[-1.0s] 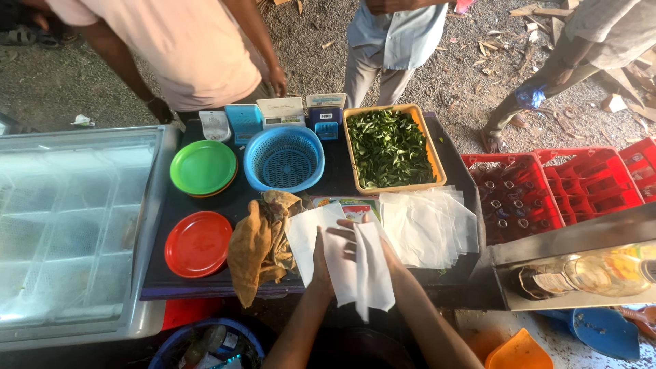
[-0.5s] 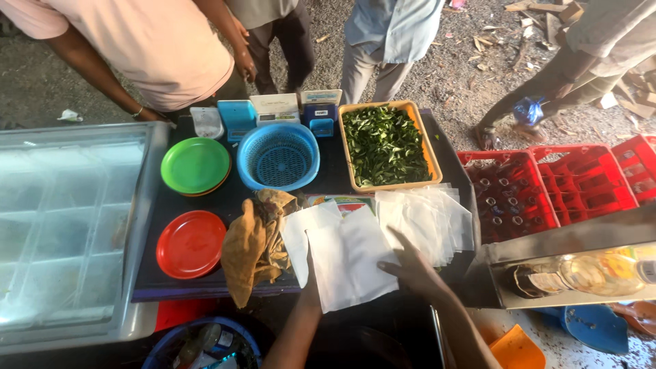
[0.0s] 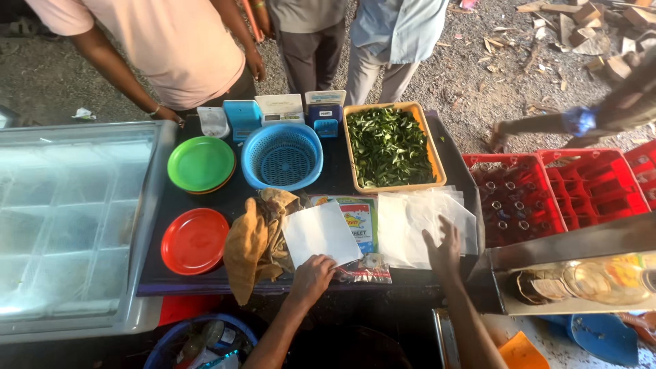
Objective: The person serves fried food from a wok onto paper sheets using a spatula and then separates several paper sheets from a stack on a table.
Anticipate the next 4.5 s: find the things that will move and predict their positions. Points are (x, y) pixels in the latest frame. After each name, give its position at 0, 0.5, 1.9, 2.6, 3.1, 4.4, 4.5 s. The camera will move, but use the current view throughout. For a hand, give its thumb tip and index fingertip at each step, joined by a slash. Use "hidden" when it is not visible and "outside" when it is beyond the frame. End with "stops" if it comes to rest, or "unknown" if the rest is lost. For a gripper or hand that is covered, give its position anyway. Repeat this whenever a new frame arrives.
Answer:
white paper sheet: (321, 236) (334, 235) (379, 249) (435, 222) hidden hidden hidden
white paper sheet: hidden hidden (323, 222) (346, 245) (416, 225) (433, 227) (433, 227)
white paper sheet: hidden hidden hidden hidden (329, 231) (351, 234) (350, 236)
left hand: (335, 272)/(334, 262) (346, 250)/(339, 249) (355, 237)/(356, 229) (345, 221)/(346, 219) (392, 218)/(377, 209) (347, 235)/(335, 235) (337, 230)/(327, 229)
right hand: (424, 234)/(440, 218) (353, 255)/(352, 240) (389, 248)/(381, 233) (432, 228)/(452, 206) (427, 238)/(441, 221) (359, 255)/(359, 239) (358, 258)/(360, 242)

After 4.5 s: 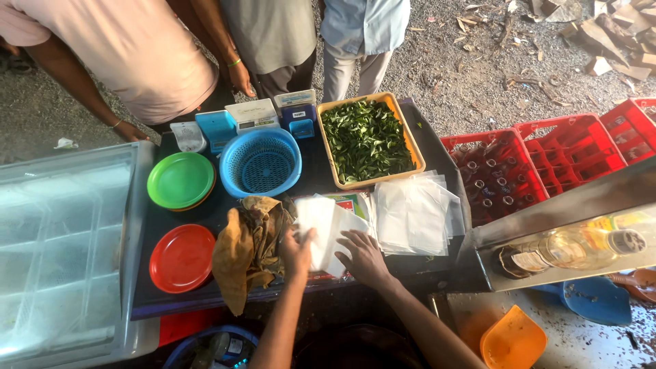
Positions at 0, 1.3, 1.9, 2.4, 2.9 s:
white paper sheet: (328, 234) (363, 233) (407, 211) stops
white paper sheet: hidden (329, 212) (329, 212) (326, 214) (298, 199)
left hand: (315, 229)/(305, 229) (348, 218)/(351, 212) (343, 256)/(339, 251) (331, 242)/(325, 241) (319, 231)/(313, 223)
right hand: (338, 255)/(339, 239) (393, 232)/(396, 216) (409, 223)/(424, 205) (340, 254)/(338, 244) (337, 248)/(337, 230)

